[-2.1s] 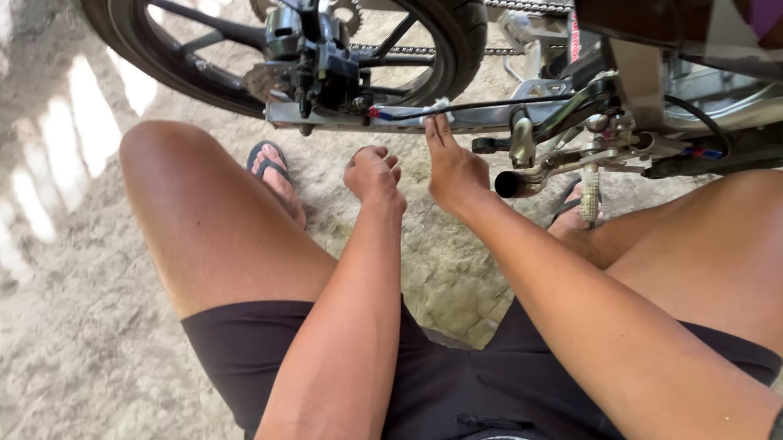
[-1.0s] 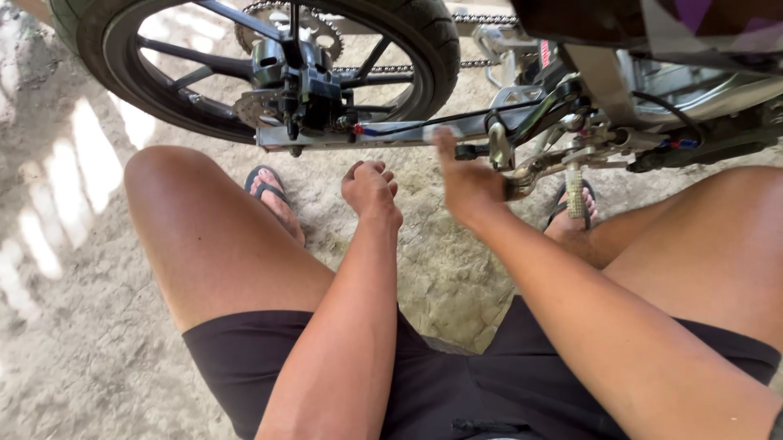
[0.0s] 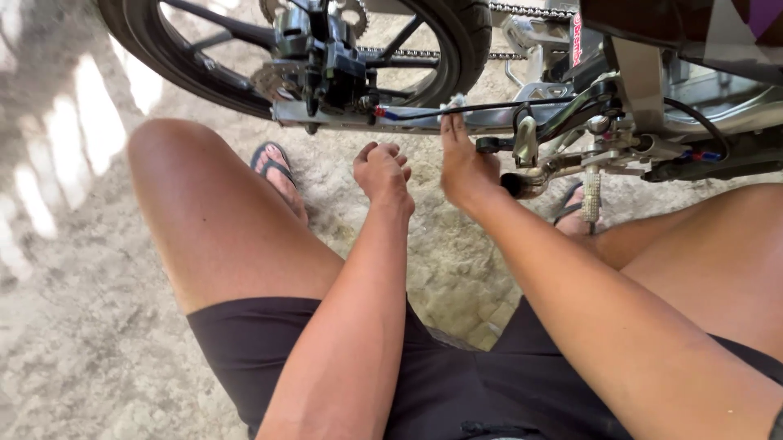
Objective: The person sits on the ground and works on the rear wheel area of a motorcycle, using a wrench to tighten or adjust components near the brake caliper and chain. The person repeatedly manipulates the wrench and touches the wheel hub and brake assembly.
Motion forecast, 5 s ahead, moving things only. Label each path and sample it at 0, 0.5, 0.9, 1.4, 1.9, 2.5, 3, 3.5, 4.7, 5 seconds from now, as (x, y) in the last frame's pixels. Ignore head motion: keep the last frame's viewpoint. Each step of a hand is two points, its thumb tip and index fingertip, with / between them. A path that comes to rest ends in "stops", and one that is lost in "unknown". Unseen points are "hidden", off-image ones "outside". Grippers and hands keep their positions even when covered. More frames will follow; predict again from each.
small white polishing wad: (453, 105) (476, 121) (488, 117) (415, 115) (411, 121) (396, 121) (393, 122) (373, 121) (412, 115) (359, 121)
left hand: (391, 150)/(375, 144) (396, 146)/(383, 138) (410, 139)/(414, 142) (402, 121)/(406, 125) (393, 120)/(394, 123) (382, 117)/(380, 121) (385, 116)/(385, 122) (372, 118)/(377, 122) (405, 114)/(405, 123) (353, 128)/(352, 129)
right hand: (463, 167)/(457, 114) (483, 177)/(486, 129) (486, 170)/(480, 114) (425, 178)/(407, 117) (428, 175)/(401, 125) (451, 187)/(438, 167) (448, 191)/(435, 170) (439, 191)/(426, 171) (444, 203)/(437, 182) (434, 205)/(429, 187)

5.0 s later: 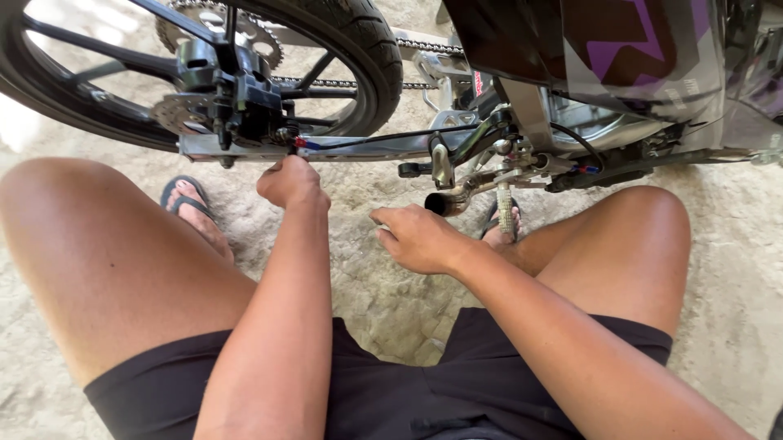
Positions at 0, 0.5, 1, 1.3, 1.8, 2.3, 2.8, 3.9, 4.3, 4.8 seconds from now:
small white polishing wad: (300, 153) (325, 150) (359, 144) (360, 148) (346, 147) (326, 151) (326, 149) (339, 156) (340, 152) (342, 148)
left hand: (294, 160)/(293, 161) (324, 149)/(323, 156) (354, 141)/(358, 151) (359, 139)/(355, 152) (344, 143)/(344, 153) (327, 151)/(331, 153) (322, 148)/(325, 154) (336, 149)/(335, 158) (292, 152)/(294, 154) (337, 146)/(337, 156)
right hand: (376, 233)/(371, 215) (389, 234)/(383, 217) (391, 233)/(386, 219) (390, 232)/(385, 216) (390, 232)/(386, 217) (391, 234)/(389, 222) (389, 235)/(387, 224) (391, 233)/(388, 220) (391, 231)/(391, 224) (393, 230)/(394, 223)

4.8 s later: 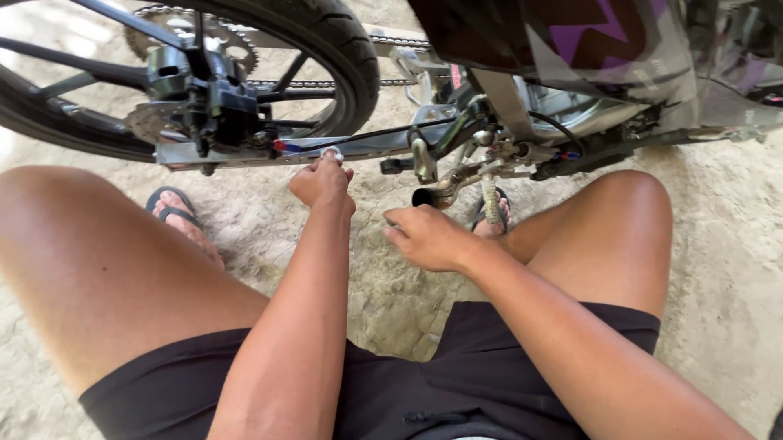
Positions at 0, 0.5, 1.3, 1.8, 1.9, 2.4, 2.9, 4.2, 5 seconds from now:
small white polishing wad: (332, 154) hidden hidden (239, 164) (230, 170) hidden hidden (122, 186) (160, 158)
left hand: (326, 152)/(326, 162) (279, 168)/(284, 171) (253, 166)/(256, 172) (229, 163)/(233, 169) (225, 167)/(231, 172) (256, 172)/(258, 175) (202, 179)/(195, 197) (123, 193)/(114, 206) (164, 163)/(165, 160)
right hand: (384, 233)/(385, 226) (371, 237)/(371, 222) (371, 240)/(374, 234) (364, 242)/(368, 234) (359, 243)/(361, 232) (356, 249)/(364, 246) (319, 253)/(329, 249) (303, 261)/(316, 259) (208, 195)/(222, 146)

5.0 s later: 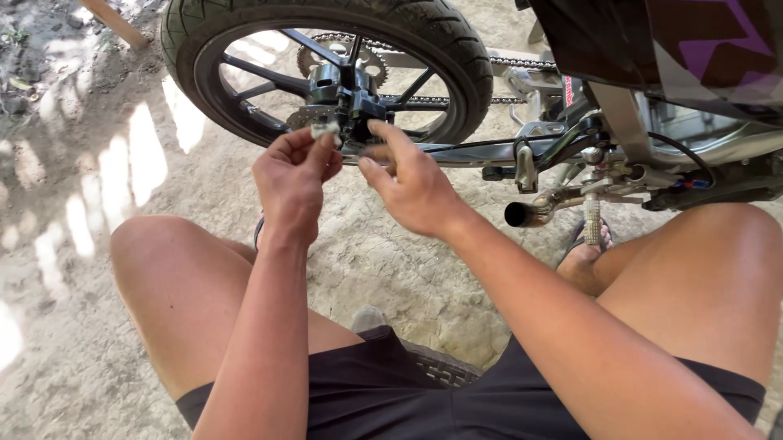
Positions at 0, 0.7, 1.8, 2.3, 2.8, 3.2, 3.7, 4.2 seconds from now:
small white polishing wad: (324, 131) (349, 137) (334, 150) (332, 149) (312, 146) (307, 140) stops
left hand: (328, 135)/(325, 133) (341, 154)/(342, 135) (311, 159)/(309, 151) (332, 152)/(338, 153) (310, 144)/(312, 150) (306, 143)/(310, 154) (312, 150)/(312, 153) (300, 151)/(298, 145)
right hand: (361, 163)/(372, 126) (358, 135)/(359, 133) (340, 149)/(344, 151) (339, 162)/(338, 155) (331, 178)/(317, 149) (335, 184)/(309, 139) (335, 181)/(310, 136) (339, 177)/(311, 134)

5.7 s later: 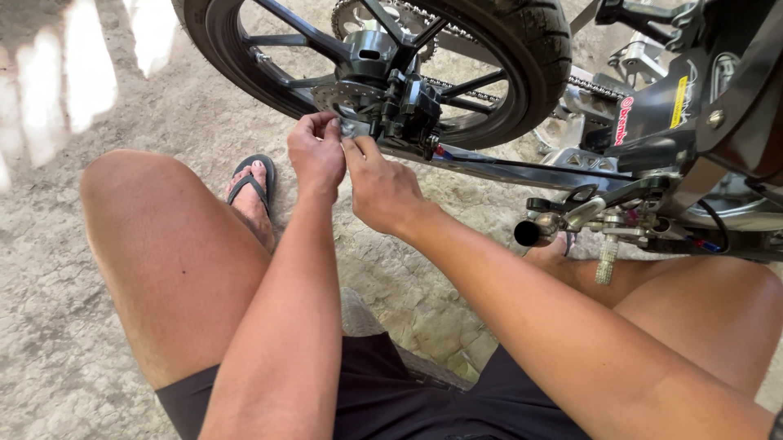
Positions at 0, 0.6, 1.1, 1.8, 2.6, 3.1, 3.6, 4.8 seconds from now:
small white polishing wad: (345, 132) (343, 124) (344, 126) (355, 117) (368, 129) (365, 114) (358, 114) (364, 134)
left hand: (336, 121)/(336, 119) (337, 129)/(338, 125) (328, 130)/(329, 124) (279, 105)/(270, 82) (307, 128)/(292, 105) (314, 127)/(297, 101) (321, 130)/(303, 106) (307, 137)/(285, 115)
right hand: (360, 184)/(352, 136) (370, 188)/(354, 129) (372, 191)/(354, 132) (377, 175)/(360, 117) (386, 186)/(373, 127) (377, 178)/(375, 117) (375, 177)/(367, 113) (391, 194)/(369, 134)

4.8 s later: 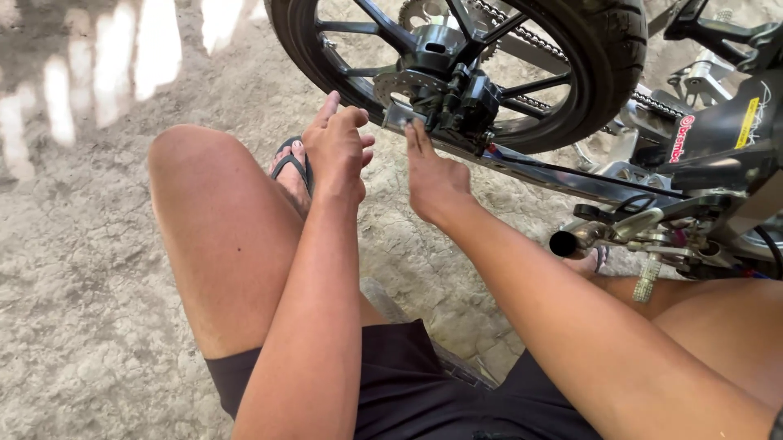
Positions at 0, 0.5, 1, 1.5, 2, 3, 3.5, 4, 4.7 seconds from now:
small white polishing wad: (410, 122) (414, 120) (413, 120) (416, 114) (414, 113) (399, 106) (399, 97) (401, 99) (411, 119)
left hand: (360, 115)/(338, 92) (367, 116)/(344, 93) (368, 114)/(345, 90) (368, 113)/(343, 89) (365, 113)/(341, 89) (363, 107)/(339, 85) stops
right hand: (428, 184)/(414, 123) (425, 184)/(423, 121) (428, 182)/(420, 123) (428, 179)/(422, 120) (426, 177)/(417, 117) (418, 172)/(409, 107) (408, 160)/(404, 95) (415, 160)/(408, 95) (422, 182)/(420, 121)

